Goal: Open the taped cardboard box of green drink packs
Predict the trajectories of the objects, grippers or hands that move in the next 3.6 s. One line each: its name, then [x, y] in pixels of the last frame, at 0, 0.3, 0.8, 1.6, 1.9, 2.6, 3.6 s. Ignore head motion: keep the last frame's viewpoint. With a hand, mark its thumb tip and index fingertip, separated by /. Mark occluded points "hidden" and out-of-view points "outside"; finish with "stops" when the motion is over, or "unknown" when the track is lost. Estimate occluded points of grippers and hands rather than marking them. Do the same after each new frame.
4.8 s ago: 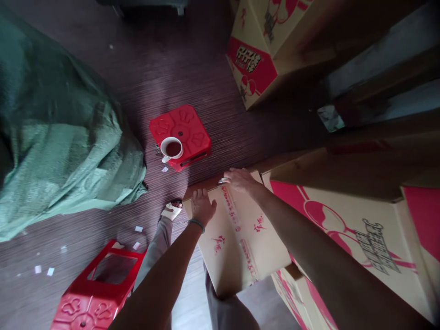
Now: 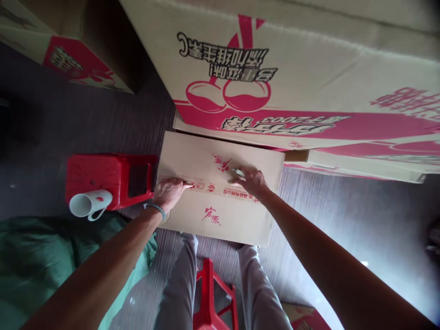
taped cardboard box of drink packs: [219, 188] [215, 195] [216, 199] [218, 197] [214, 196] stops
small utility knife: [227, 174] [234, 178] [286, 194] [277, 200] [277, 196] [220, 201] [231, 198]
left hand: [191, 187]/[180, 190] [190, 201]/[177, 207] [215, 205]/[205, 191] [241, 215]/[235, 198] [237, 219]/[232, 202] [169, 210]/[150, 212] [169, 211]/[151, 213]

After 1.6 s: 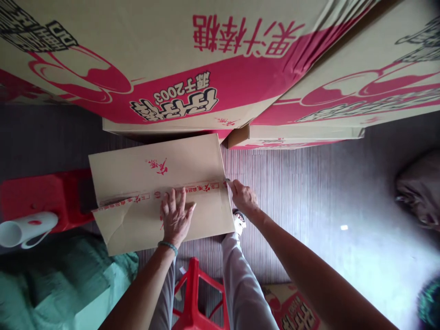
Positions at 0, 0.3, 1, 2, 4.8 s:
small utility knife: [229, 183] [228, 180] [168, 196] [182, 191] hidden
left hand: [193, 206]/[184, 190] [192, 211]/[184, 194] [117, 218]/[98, 224] stops
right hand: [228, 182]/[231, 187] [228, 181]/[232, 185] [170, 201]/[174, 198] [186, 195]/[189, 193] unknown

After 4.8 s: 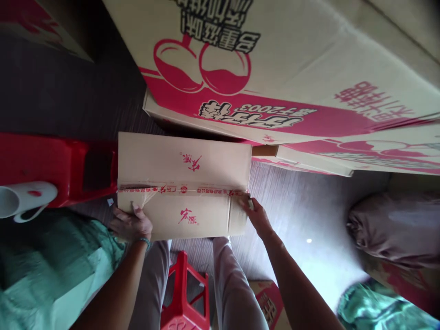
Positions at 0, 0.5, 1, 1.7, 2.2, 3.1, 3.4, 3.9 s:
taped cardboard box of drink packs: [184, 187] [195, 194] [202, 201] [204, 208] [199, 220] [201, 213] [202, 212] [199, 208]
small utility knife: hidden [248, 218] [254, 250] [261, 301] outside [261, 221] [258, 220] [251, 220]
left hand: [137, 205]/[113, 208] [225, 216]/[222, 195] [233, 242]/[231, 242] [173, 202]/[153, 202] [111, 304]/[121, 289] [194, 192]/[203, 199] [195, 192]/[203, 201] [197, 191]/[202, 197]

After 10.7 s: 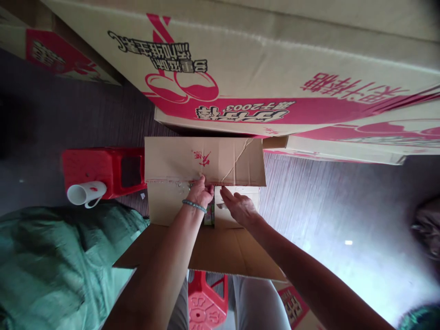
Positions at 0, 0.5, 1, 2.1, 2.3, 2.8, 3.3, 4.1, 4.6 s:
taped cardboard box of drink packs: [203, 194] [206, 193] [206, 190] [206, 193] [204, 191] [202, 189] [189, 192] [178, 201] [171, 208]
small utility knife: hidden hidden hidden [203, 196] [201, 194] hidden hidden [148, 177] [133, 185]
left hand: [204, 174]/[204, 179] [208, 179]/[204, 178] [209, 181]/[202, 180] [178, 189]/[148, 186] [179, 190]/[147, 186] [179, 185]/[145, 187] [176, 185]/[147, 187] [167, 194]/[154, 194] [166, 195]/[155, 196]
right hand: [233, 204]/[222, 194] [227, 203]/[215, 192] [231, 198]/[222, 183] [202, 178]/[202, 184] [203, 173]/[203, 182] unknown

